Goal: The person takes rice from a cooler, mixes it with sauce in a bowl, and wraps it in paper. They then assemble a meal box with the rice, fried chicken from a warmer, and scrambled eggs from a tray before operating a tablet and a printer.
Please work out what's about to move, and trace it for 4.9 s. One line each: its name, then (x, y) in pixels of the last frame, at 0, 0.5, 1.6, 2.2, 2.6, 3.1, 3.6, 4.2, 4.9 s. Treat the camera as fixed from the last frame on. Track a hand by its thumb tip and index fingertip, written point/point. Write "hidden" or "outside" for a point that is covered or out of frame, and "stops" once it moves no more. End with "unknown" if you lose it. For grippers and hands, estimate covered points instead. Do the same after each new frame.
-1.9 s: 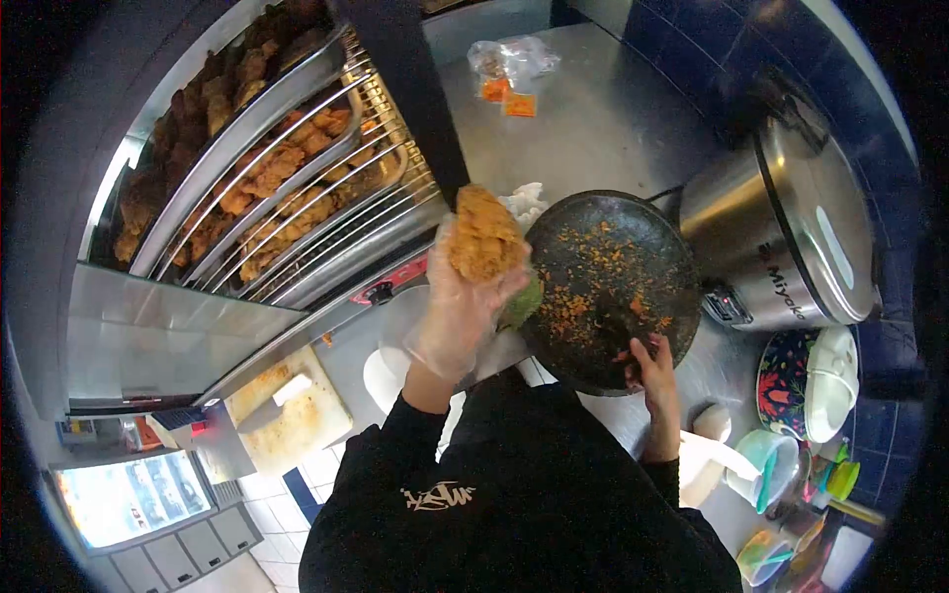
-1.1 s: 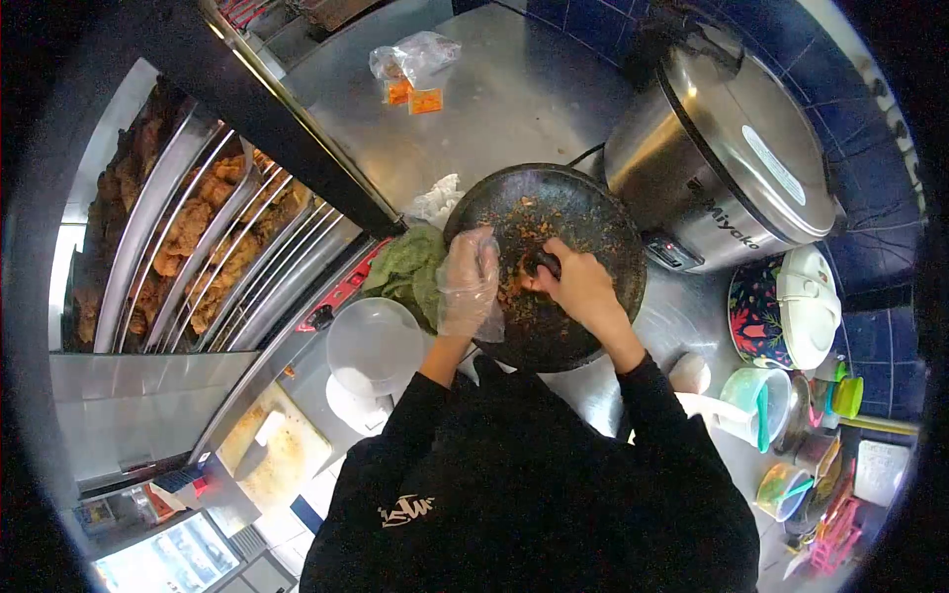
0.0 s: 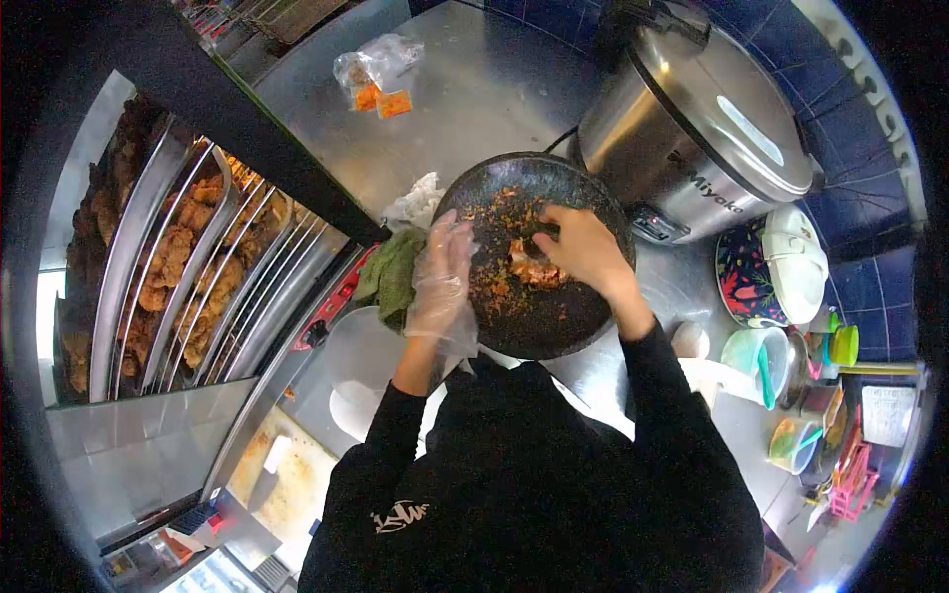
fried chicken piece: (534, 267) (545, 258) (506, 243) (296, 491) (313, 540) (659, 549) (752, 533) (782, 523) hidden
dark stone pestle: (546, 237) (567, 264) (577, 236) (495, 339) (495, 339) hidden hidden hidden hidden
sliding glass warmer door: (141, 452) (141, 452) (141, 452) (127, 494) (149, 466) outside hidden hidden hidden
white paper meal box: (712, 385) (712, 385) (712, 385) (712, 385) (712, 385) (712, 385) (683, 383) (791, 516) hidden
left hand: (468, 243)/(453, 211) (552, 289)/(526, 219) (471, 211)/(497, 207) (293, 451)/(307, 437) (303, 508)/(314, 495) (674, 500)/(675, 488) (679, 403)/(702, 383) (776, 521)/(788, 511) (772, 548)/(777, 541)
right hand: (539, 236)/(545, 218) (568, 264)/(578, 250) (580, 252)/(597, 231) (163, 474)/(132, 479) (166, 389)/(123, 401) (639, 528)/(663, 521) outside outside outside

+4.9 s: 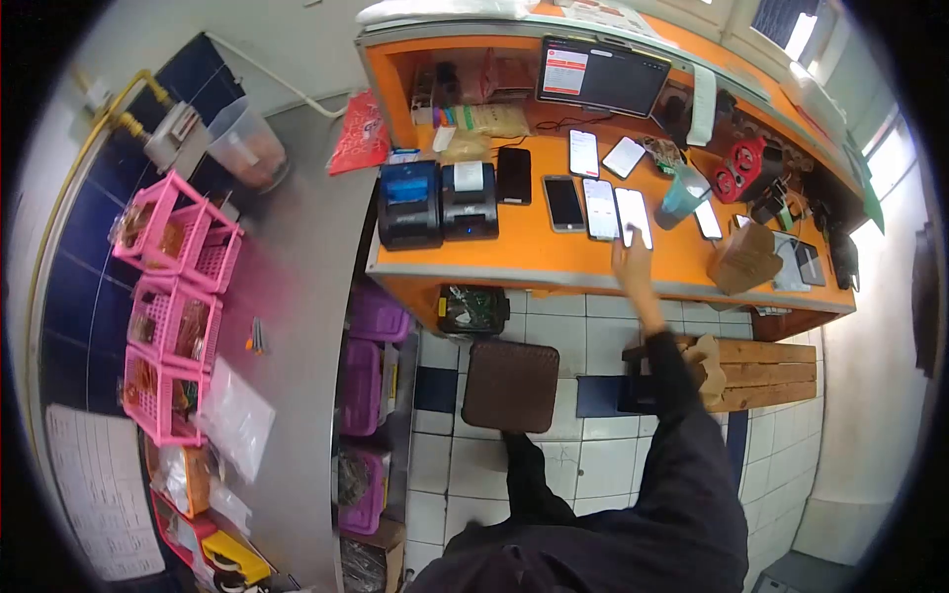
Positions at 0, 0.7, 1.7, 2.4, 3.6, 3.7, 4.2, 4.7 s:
left hand: (368, 514)/(351, 505) (400, 464)/(392, 461) (389, 469)/(386, 470) (427, 529)/(427, 530) (442, 586)/(442, 584) (437, 582)/(436, 579) (409, 573)/(407, 572) (404, 561)/(405, 563)
right hand: (618, 237)/(626, 223) (620, 128)/(630, 107) (559, 256)/(564, 235) (538, 274)/(546, 257) (165, 264)/(163, 260) (187, 250)/(184, 247) (195, 236)/(193, 234) (185, 269)/(179, 256)

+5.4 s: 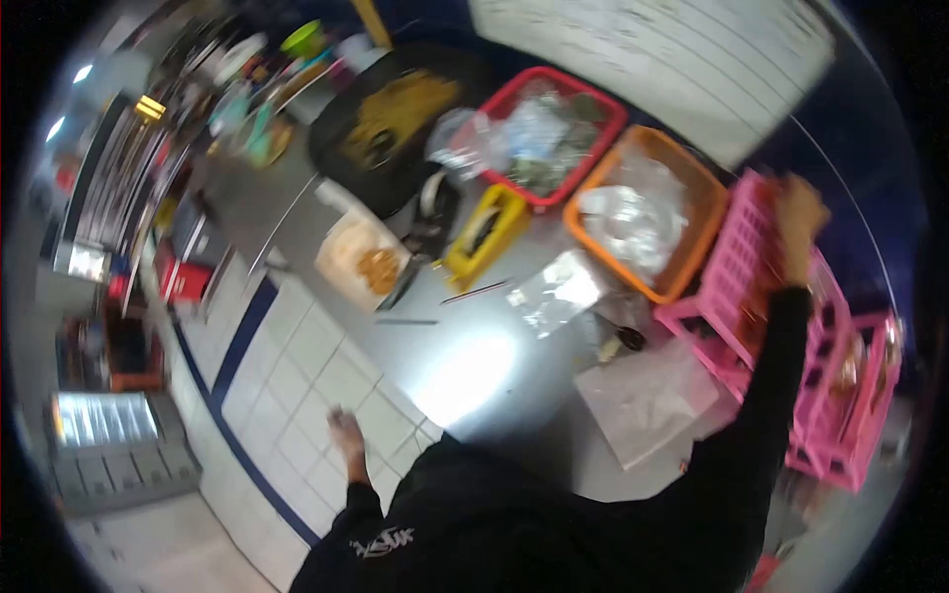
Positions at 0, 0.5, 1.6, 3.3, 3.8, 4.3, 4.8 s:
white paper meal box: (362, 255) (362, 255) (339, 245) (361, 263) stops
red sauce packet: (767, 193) (383, 270) (343, 230) (354, 238) stops
black tray cover with clear window: (397, 126) (397, 126) (397, 126) hidden (346, 16) stops
black serving scoop: (380, 147) (380, 147) (380, 147) (380, 147) (376, 129) (368, 131) (357, 152)
left hand: (345, 414)/(337, 409) (354, 249)/(358, 226) (316, 232)/(315, 222) unknown
right hand: (783, 186)/(787, 183) (368, 238)/(370, 229) (316, 226)/(313, 211) unknown

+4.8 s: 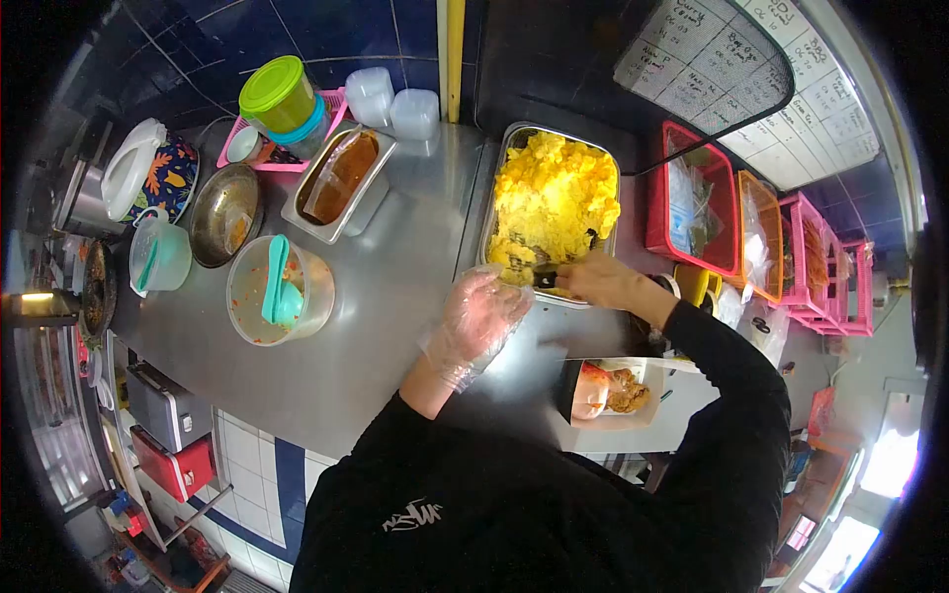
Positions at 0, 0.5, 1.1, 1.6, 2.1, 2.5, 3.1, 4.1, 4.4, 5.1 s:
white paper meal box: (612, 391) (612, 391) (612, 391) (612, 391) (612, 391) (631, 396) (688, 420) hidden hidden hidden
black serving scoop: (546, 276) (567, 278) (545, 244) (579, 280) (704, 357) (636, 420) (670, 326) hidden hidden hidden
left hand: (487, 271)/(500, 269) (505, 275)/(523, 271) (505, 277)/(518, 274) (499, 277)/(527, 267) (573, 341)/(572, 318) (626, 370)/(633, 346) (616, 404)/(617, 370) (745, 527)/(748, 526) (771, 510)/(773, 510) (780, 501)/(782, 499)
right hand: (578, 290)/(567, 283) (588, 292)/(586, 290) (569, 268)/(569, 265) (605, 281)/(598, 278) (717, 380)/(705, 381) (623, 449)/(629, 437) (664, 380)/(689, 356) (760, 565)/(762, 565) (789, 549)/(791, 555) (778, 539)/(782, 547)

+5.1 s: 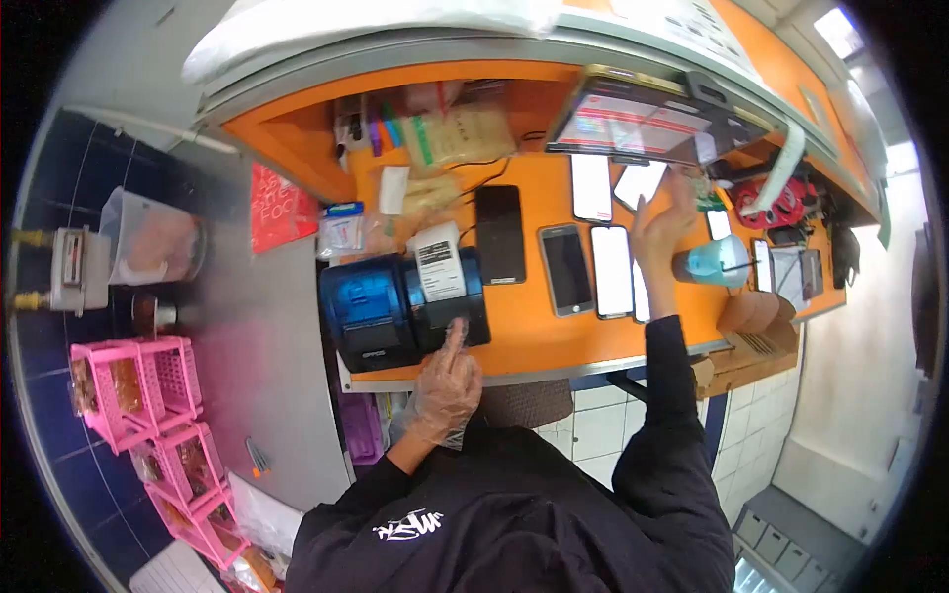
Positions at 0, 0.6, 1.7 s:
right hand: (642, 199)/(681, 179) (654, 234)/(674, 211) (617, 312)/(622, 299)

